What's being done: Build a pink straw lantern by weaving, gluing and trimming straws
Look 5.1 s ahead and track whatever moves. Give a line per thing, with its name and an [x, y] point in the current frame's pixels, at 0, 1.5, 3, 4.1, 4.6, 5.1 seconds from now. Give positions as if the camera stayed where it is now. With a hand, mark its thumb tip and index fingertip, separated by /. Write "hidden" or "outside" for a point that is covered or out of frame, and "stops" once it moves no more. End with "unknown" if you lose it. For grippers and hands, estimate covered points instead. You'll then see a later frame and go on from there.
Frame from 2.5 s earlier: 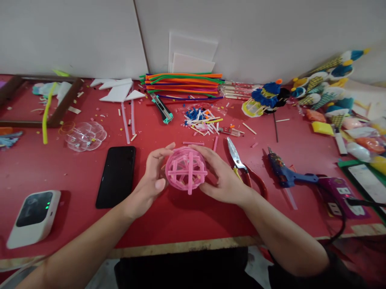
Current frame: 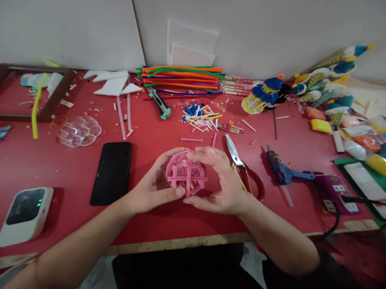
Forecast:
pink straw lantern: [185, 173] [184, 171] [182, 160] [180, 170] stops
left hand: [187, 191]/[188, 154] [187, 187]/[186, 153] [186, 184]/[166, 152] [159, 165]/[164, 170] [162, 169]/[165, 175] [160, 170]/[162, 177]
right hand: [183, 200]/[203, 152] [183, 196]/[191, 155] [197, 169]/[196, 158] [197, 170]/[196, 170] [196, 167]/[195, 170] [195, 167]/[196, 170]

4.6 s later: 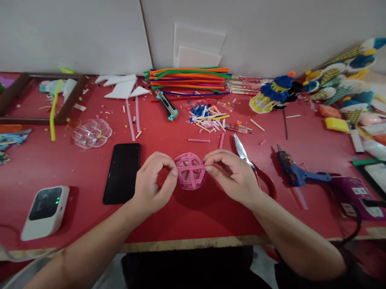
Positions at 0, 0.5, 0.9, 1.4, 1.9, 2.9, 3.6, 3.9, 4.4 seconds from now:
left hand: [171, 169]/[174, 175] [169, 169]/[172, 177] [170, 167]/[171, 175] [169, 167]/[170, 175] [170, 170]/[172, 179] [170, 171]/[171, 181] [169, 171]/[169, 179] [165, 168]/[170, 164] [171, 164]/[173, 166]
right hand: [205, 167]/[204, 169] [204, 167]/[205, 170] [205, 166]/[204, 170] [206, 166]/[204, 170] [206, 166]/[203, 169] [206, 166]/[203, 169] [206, 165]/[203, 170] [205, 169]/[199, 160] [200, 167]/[197, 155]

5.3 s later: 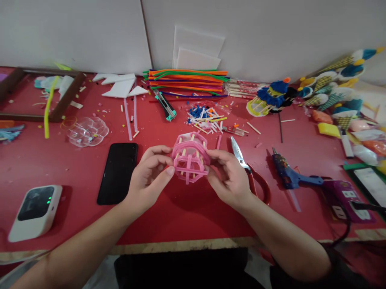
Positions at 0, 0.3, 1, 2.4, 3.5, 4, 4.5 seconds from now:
pink straw lantern: [191, 158] [190, 157] [189, 158] [186, 173] stops
left hand: [173, 167]/[175, 169] [175, 166]/[174, 169] [163, 165]/[163, 160] [163, 158]/[160, 160] [165, 160]/[170, 160] [167, 162]/[165, 160] [168, 170]/[174, 166]
right hand: [206, 169]/[204, 155] [206, 171]/[204, 155] [205, 167]/[206, 155] [204, 160]/[202, 165] [200, 163]/[199, 173] stops

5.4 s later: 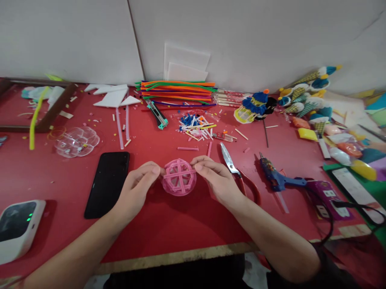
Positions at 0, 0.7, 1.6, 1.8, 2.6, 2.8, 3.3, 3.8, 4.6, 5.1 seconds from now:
pink straw lantern: [179, 177] [179, 180] [179, 179] [178, 179] [181, 180] [178, 181] [168, 172] [170, 173] [174, 174] [175, 175]
blue hot glue gun: [276, 177] [276, 177] [276, 177] [276, 177] [276, 177] [273, 176] [274, 177] [236, 193] [215, 201] [216, 202]
left hand: [158, 167]/[163, 182] [168, 176]/[162, 187] [167, 176]/[159, 187] [159, 171]/[152, 180] [184, 202]/[170, 155] [182, 199]/[169, 156] [173, 184]/[159, 155] [175, 182]/[164, 155] [178, 184]/[168, 158] [179, 186]/[170, 159]

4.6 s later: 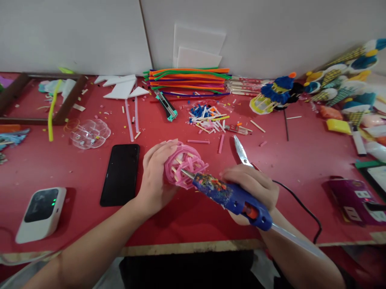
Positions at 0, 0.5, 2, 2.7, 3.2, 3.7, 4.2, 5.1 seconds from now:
pink straw lantern: [185, 167] [185, 168] [179, 164] [181, 164] [179, 163] [175, 161] stops
blue hot glue gun: [232, 197] [234, 198] [242, 192] [244, 190] [243, 189] [250, 190] [247, 186] [247, 182]
left hand: [189, 177]/[178, 149] [189, 179]/[180, 151] [186, 177]/[171, 147] [187, 177]/[172, 147] [185, 176]/[171, 146] [185, 177]/[164, 143] [185, 176]/[160, 141] [182, 172]/[160, 140]
right hand: [229, 200]/[221, 183] [232, 199]/[225, 186] [240, 196]/[232, 183] [239, 192]/[235, 187] [240, 192]/[236, 186] [237, 191]/[229, 177] [237, 189]/[231, 177] [238, 187]/[235, 177]

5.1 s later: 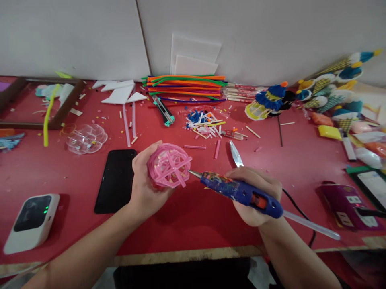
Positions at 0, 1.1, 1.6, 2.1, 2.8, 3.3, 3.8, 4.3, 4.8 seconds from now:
pink straw lantern: [169, 166] [179, 172] [183, 178] [185, 185] stops
blue hot glue gun: [240, 192] [276, 182] [284, 186] stops
short pink straw piece: [217, 149] [217, 149] [217, 149] [215, 136] [178, 177] [187, 177] [189, 181] [191, 179] [187, 181]
left hand: [179, 178]/[157, 146] [184, 190]/[166, 154] [184, 191]/[172, 156] [155, 207]/[158, 156] [164, 178]/[169, 180] [164, 175]/[168, 179] [168, 177]/[172, 180] [169, 176]/[175, 178] [153, 176]/[162, 171]
right hand: [234, 193]/[230, 184] [293, 186]/[276, 175] [223, 147]/[214, 147] [213, 140]/[208, 141] [187, 177]/[184, 179] [208, 179]/[201, 175] [209, 184]/[207, 187] [211, 179]/[209, 182] [206, 181]/[206, 184]

